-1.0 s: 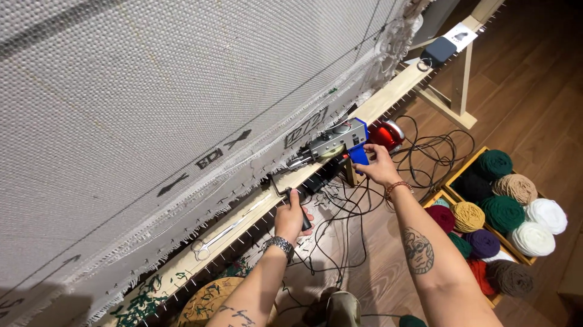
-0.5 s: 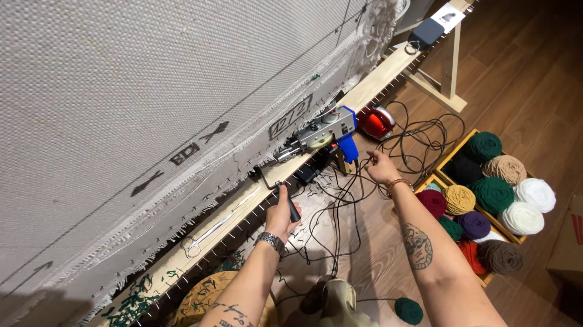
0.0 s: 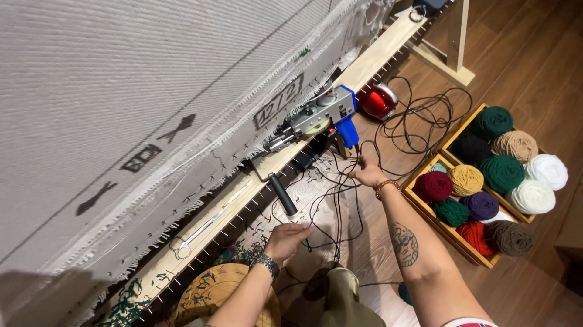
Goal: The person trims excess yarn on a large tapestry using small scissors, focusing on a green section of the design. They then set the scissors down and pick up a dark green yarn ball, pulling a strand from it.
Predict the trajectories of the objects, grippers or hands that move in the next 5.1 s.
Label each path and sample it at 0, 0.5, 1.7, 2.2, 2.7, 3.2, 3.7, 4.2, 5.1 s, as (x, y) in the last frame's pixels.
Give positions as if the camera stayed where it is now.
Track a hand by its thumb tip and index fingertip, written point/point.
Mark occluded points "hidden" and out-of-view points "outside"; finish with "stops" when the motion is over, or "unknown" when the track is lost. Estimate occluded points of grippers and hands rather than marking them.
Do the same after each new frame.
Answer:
dark green yarn ball: (404, 292) (404, 292) (404, 292) (410, 275) (484, 242) (483, 309) outside outside outside
left hand: (316, 228)/(303, 228) (254, 282)/(242, 291) (412, 288)/(408, 291) (414, 265)/(400, 260) (573, 281)/(548, 248) outside outside outside outside
right hand: (348, 176)/(360, 159) (397, 284)/(404, 269) outside/(470, 321) (424, 282)/(433, 269) (540, 299)/outside outside outside outside outside

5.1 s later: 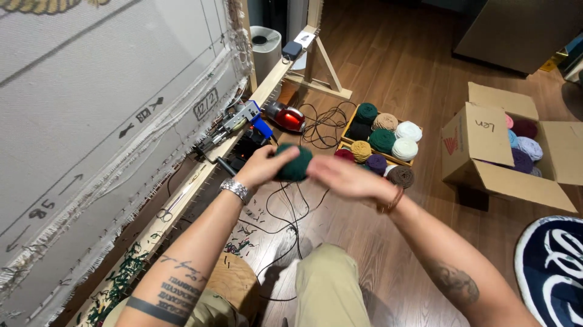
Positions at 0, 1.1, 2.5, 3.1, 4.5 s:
dark green yarn ball: (293, 163) (279, 198) (261, 187) (256, 194) (301, 175)
left hand: (300, 151)/(287, 158) (283, 187)/(273, 191) (266, 177)/(253, 176) (263, 182)/(251, 180) (314, 168)/(287, 166)
right hand: (311, 173)/(302, 175) (302, 178)/(295, 179) (284, 191)/(277, 184) (276, 204)/(274, 199) (331, 179)/(331, 176)

